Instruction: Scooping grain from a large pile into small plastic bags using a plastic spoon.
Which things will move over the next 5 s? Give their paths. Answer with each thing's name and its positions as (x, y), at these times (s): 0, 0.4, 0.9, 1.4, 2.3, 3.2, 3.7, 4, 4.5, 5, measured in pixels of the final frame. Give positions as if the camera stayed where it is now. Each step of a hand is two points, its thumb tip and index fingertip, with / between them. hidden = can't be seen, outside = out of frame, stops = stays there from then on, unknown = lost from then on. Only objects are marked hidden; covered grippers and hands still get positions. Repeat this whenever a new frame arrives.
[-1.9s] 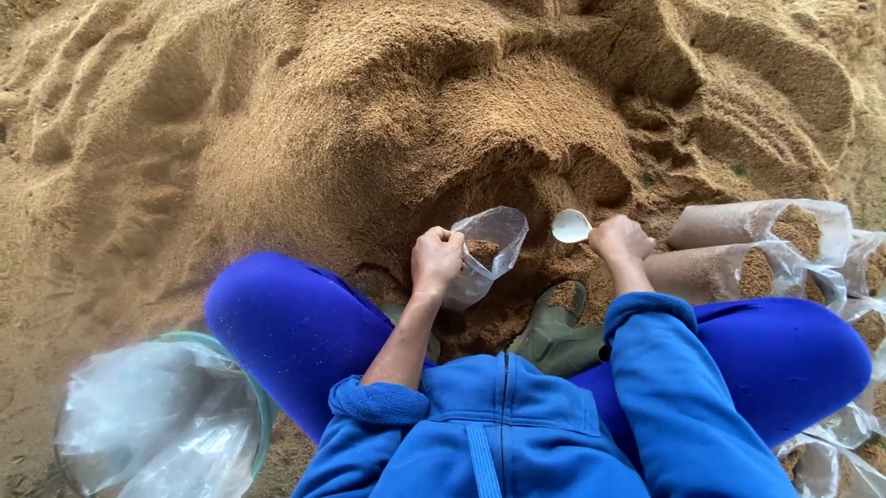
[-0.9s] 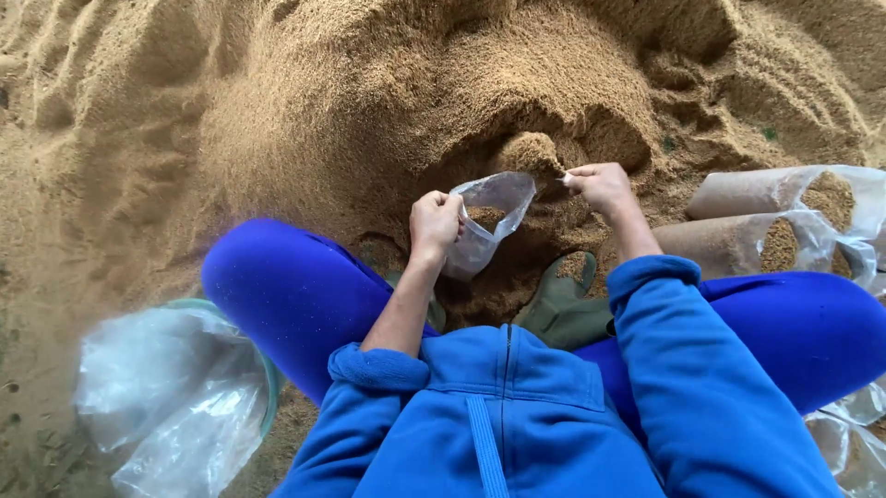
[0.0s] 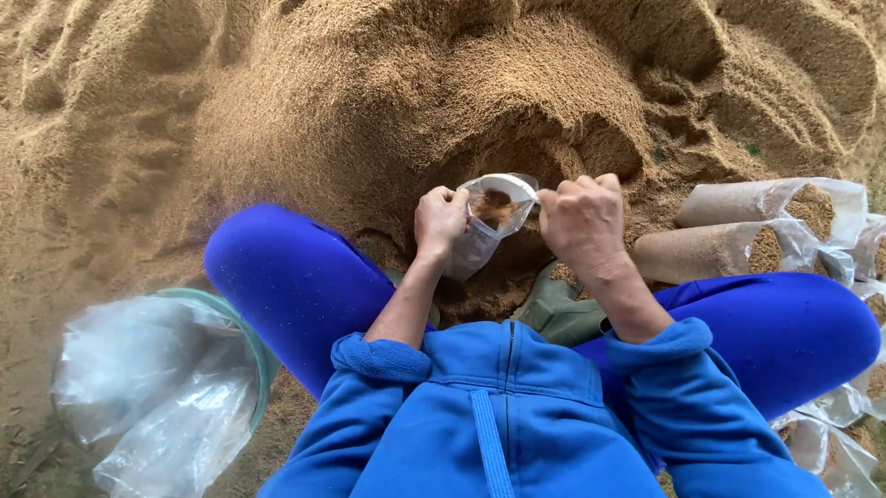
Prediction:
white plastic spoon: (509, 190) (549, 158) (599, 201) (542, 201) (535, 185) (484, 219) (486, 238) (487, 245) (488, 239) (493, 246)
small clear plastic bag of grain: (483, 225) (489, 221) (495, 217) (496, 214) (489, 224) (477, 240) (485, 240) (491, 248) stops
left hand: (462, 195)/(465, 206) (460, 199)/(464, 207) (471, 201)/(473, 209) (474, 198)/(473, 206) (472, 188)/(472, 202) (468, 202)/(467, 209) (466, 208)/(466, 215) (464, 228)/(463, 238) (455, 233)/(444, 243) (462, 231)/(450, 238)
right hand: (547, 196)/(554, 214) (593, 181)/(588, 179) (622, 218)/(625, 221) (545, 212)/(547, 203) (578, 202)/(568, 190) (513, 219)/(517, 228) (505, 268)/(507, 251) (520, 258)/(521, 262) (530, 254)/(535, 260) (525, 253)/(516, 251)

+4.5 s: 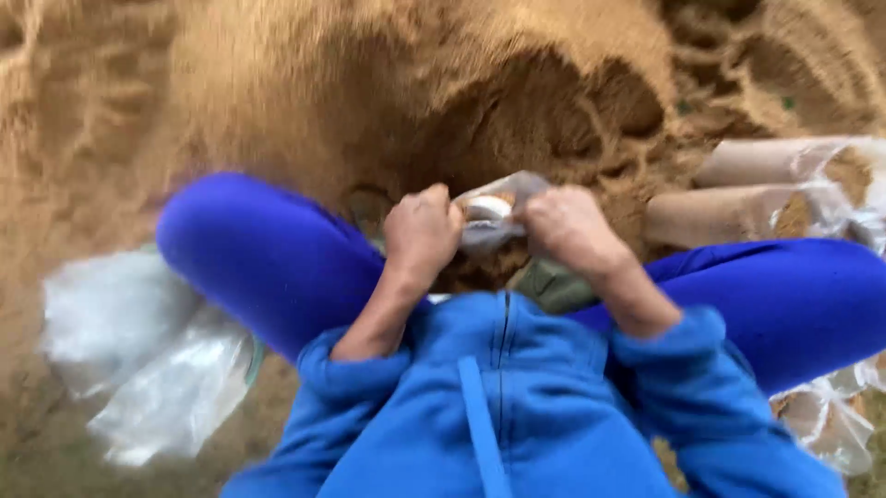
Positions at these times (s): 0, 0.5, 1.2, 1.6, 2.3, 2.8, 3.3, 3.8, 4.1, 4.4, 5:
white plastic spoon: (489, 209) (494, 218) (509, 207) (554, 159) (555, 157) (529, 151) (536, 120) (563, 134) (528, 173) (552, 136) (615, 185)
small clear plastic bag of grain: (493, 213) (492, 216) (492, 207) (494, 209) (499, 207) (499, 201) (501, 206) (500, 204) (498, 209) (501, 203) (505, 199)
left hand: (452, 204)/(441, 215) (461, 201)/(447, 208) (462, 195)/(449, 198) (462, 202)/(450, 186) (468, 200)/(457, 195) (464, 188)/(453, 195) (477, 192)/(463, 199) (471, 170)/(463, 181) (472, 167)/(465, 178) (469, 171)/(460, 182) (476, 183)/(460, 192)
right hand: (534, 226)/(538, 232) (528, 225)/(519, 223) (538, 207)/(533, 205) (612, 160)/(602, 148) (578, 173)/(574, 167) (544, 160)/(532, 152) (571, 151)/(564, 143) (611, 163)/(600, 148) (583, 190)/(574, 190) (609, 162)/(608, 158) (633, 196)/(637, 199)

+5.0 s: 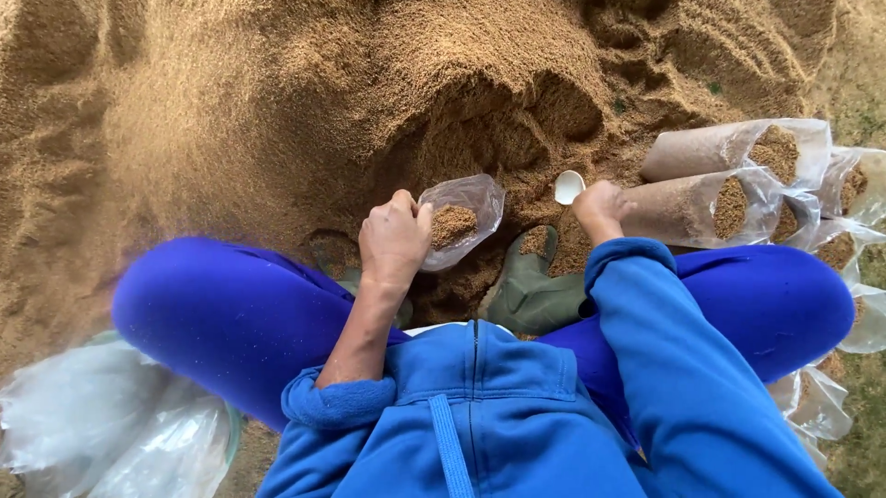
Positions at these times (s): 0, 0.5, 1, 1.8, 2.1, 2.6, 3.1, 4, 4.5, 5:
white plastic spoon: (569, 188) (516, 189) (499, 155) (479, 193) (490, 167) (543, 176) (508, 171) (512, 137) (476, 191) (461, 198)
left hand: (426, 210)/(413, 220) (426, 210)/(414, 221) (427, 214)/(418, 226) (427, 201)/(423, 213) (417, 203)/(415, 214) (428, 215)/(416, 227) (424, 217)/(414, 231) (432, 206)/(427, 223) (425, 200)/(425, 215) (408, 195)/(408, 206)
right hand: (587, 197)/(592, 199) (530, 195)/(521, 191) (528, 176)/(523, 167) (536, 211)/(519, 207) (552, 182)/(543, 181) (573, 192)/(566, 191) (515, 178)/(512, 172) (558, 169)/(550, 149) (519, 208)/(521, 206) (519, 206)/(502, 207)

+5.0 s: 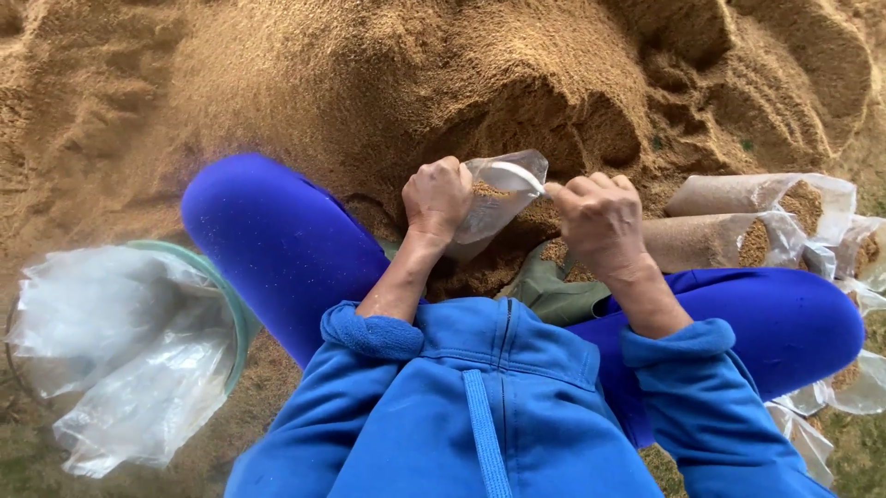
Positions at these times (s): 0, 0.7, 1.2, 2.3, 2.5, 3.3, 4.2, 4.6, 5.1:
white plastic spoon: (514, 177) (490, 227) (491, 224) hidden hidden (504, 218) (506, 225) (514, 228) (513, 219)
small clear plastic bag of grain: (494, 198) (489, 208) (500, 206) (500, 211) (500, 221) (500, 217) (500, 230) (506, 241) (509, 234)
left hand: (460, 168)/(455, 180) (455, 198)/(451, 205) (467, 210)/(467, 215) (475, 214)/(472, 226) (469, 212)/(466, 227) (476, 193)/(480, 197) (482, 190)/(483, 197) (489, 200)/(492, 208) (489, 210)/(488, 217)
right hand: (568, 193)/(551, 193) (528, 238)/(523, 239) (506, 225)/(497, 233) (483, 254)/(482, 252) (498, 248)/(495, 247) (532, 243)/(526, 246) (529, 241)/(525, 245) (548, 250)/(536, 245) (541, 243)/(526, 243)

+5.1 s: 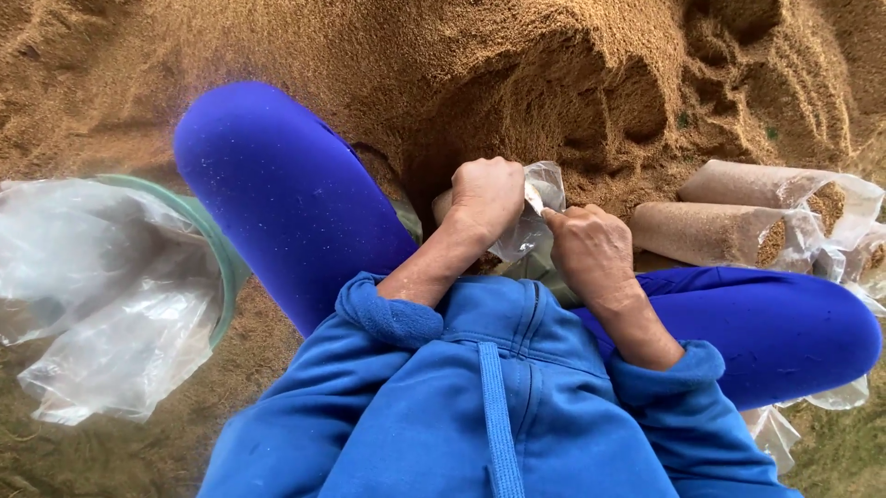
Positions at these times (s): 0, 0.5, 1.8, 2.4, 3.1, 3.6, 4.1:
white plastic spoon: (534, 198) (522, 200) (535, 189) (574, 142) (624, 80) (602, 135) (595, 185)
small clear plastic bag of grain: (527, 213) (524, 220) (514, 210) (496, 170) (526, 188) (524, 207) (501, 207)
left hand: (508, 184)/(505, 191) (500, 191)/(495, 197) (483, 192)/(462, 200) (464, 182)/(441, 200) (506, 165)/(489, 180) (524, 157)/(478, 113) (476, 195)/(454, 203)

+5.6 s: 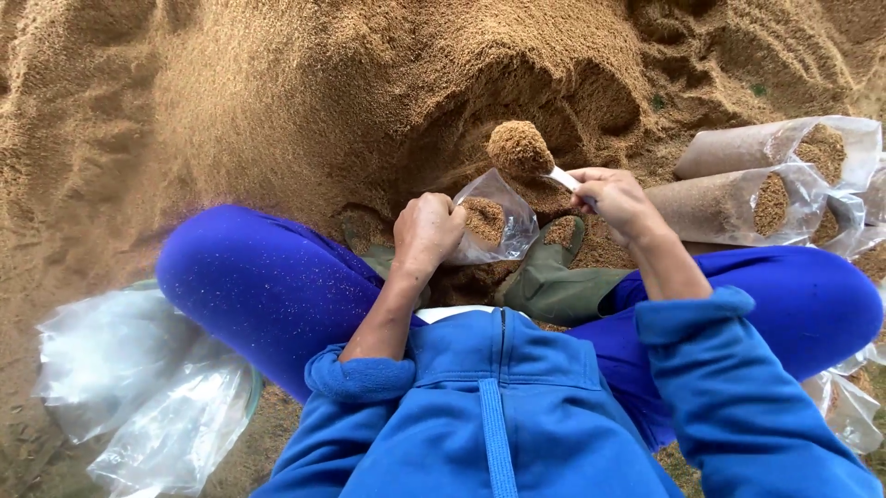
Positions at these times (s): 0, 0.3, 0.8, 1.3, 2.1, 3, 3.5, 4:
white plastic spoon: (533, 158) (532, 176) (502, 206) (483, 227) (536, 170) (523, 168) (510, 136) (539, 145)
left hand: (456, 213)/(453, 230) (460, 209)/(456, 225) (453, 214)/(449, 231) (443, 231)/(441, 244) (445, 231)/(437, 243) (447, 217)/(443, 233) (454, 212)/(448, 234) (459, 197)/(453, 223)
right hand: (577, 190)/(565, 179) (589, 215)/(569, 200) (548, 241)/(532, 225) (513, 241)/(518, 245) (602, 187)/(591, 182) (530, 172)/(530, 167) (547, 157)/(546, 152) (589, 171)/(583, 163)

